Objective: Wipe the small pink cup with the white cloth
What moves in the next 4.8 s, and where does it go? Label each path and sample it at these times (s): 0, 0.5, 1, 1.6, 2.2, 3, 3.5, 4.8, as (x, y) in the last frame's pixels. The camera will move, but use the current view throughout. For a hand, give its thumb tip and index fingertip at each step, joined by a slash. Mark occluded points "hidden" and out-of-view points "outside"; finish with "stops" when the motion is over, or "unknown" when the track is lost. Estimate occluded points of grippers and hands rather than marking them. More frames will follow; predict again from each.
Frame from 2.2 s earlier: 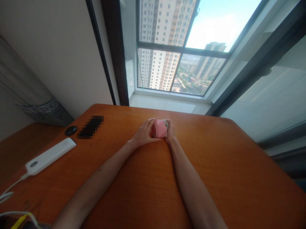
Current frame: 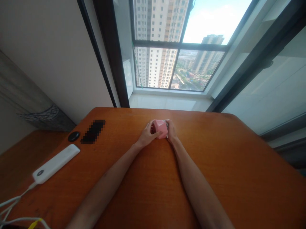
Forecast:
small pink faceted cup: (161, 128) (161, 129) (160, 129) (160, 128) (159, 130) (158, 129) (158, 129) (154, 128)
left hand: (162, 132)/(156, 121) (162, 141)/(159, 119) (162, 134)/(155, 118) (164, 138)/(156, 118) (161, 141)/(158, 119) (160, 132)/(154, 118) (161, 137)/(155, 118) (155, 144)/(154, 119)

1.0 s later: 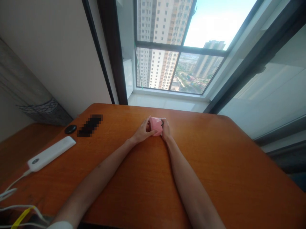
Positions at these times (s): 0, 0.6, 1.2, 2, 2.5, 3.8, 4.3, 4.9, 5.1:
small pink faceted cup: (156, 126) (156, 125) (155, 127) (154, 126) (153, 127) (150, 125) (148, 125) (151, 126) (151, 126)
left hand: (157, 131)/(152, 116) (158, 135)/(152, 115) (156, 138)/(154, 117) (155, 129)/(150, 116) (155, 134)/(151, 115) (150, 141)/(150, 117) (150, 131)/(146, 114) (152, 136)/(148, 115) (152, 130)/(148, 117)

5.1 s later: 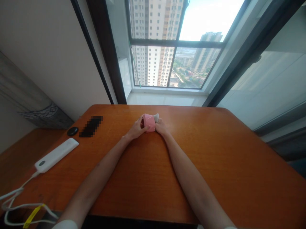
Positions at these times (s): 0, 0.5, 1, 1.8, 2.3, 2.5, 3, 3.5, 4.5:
left hand: (151, 127)/(146, 114) (152, 134)/(148, 113) (151, 132)/(145, 112) (151, 127)/(145, 112) (152, 133)/(146, 112) (150, 126)/(147, 116) (151, 134)/(146, 113) (149, 126)/(145, 112) (150, 129)/(146, 115)

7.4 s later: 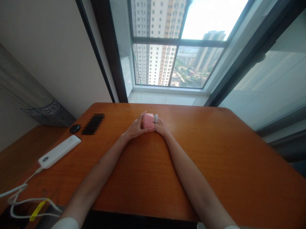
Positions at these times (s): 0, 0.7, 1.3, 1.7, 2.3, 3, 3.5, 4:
left hand: (151, 131)/(147, 113) (151, 127)/(148, 113) (151, 131)/(145, 112) (151, 132)/(147, 112) (152, 129)/(147, 113) (152, 132)/(149, 114) (148, 121)/(147, 117) (148, 116)/(149, 119)

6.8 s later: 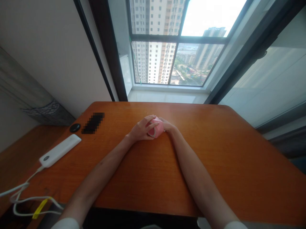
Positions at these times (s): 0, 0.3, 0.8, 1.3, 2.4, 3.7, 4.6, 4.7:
small pink faceted cup: (156, 127) (154, 125) (152, 123) (151, 122) (146, 123) (142, 119) stops
white cloth: hidden (163, 130) hidden hidden (154, 121) (149, 118) stops
left hand: (155, 137)/(158, 124) (156, 135)/(156, 118) (157, 132)/(151, 114) (154, 126)/(149, 114) (146, 113)/(153, 117) (139, 110)/(149, 115) stops

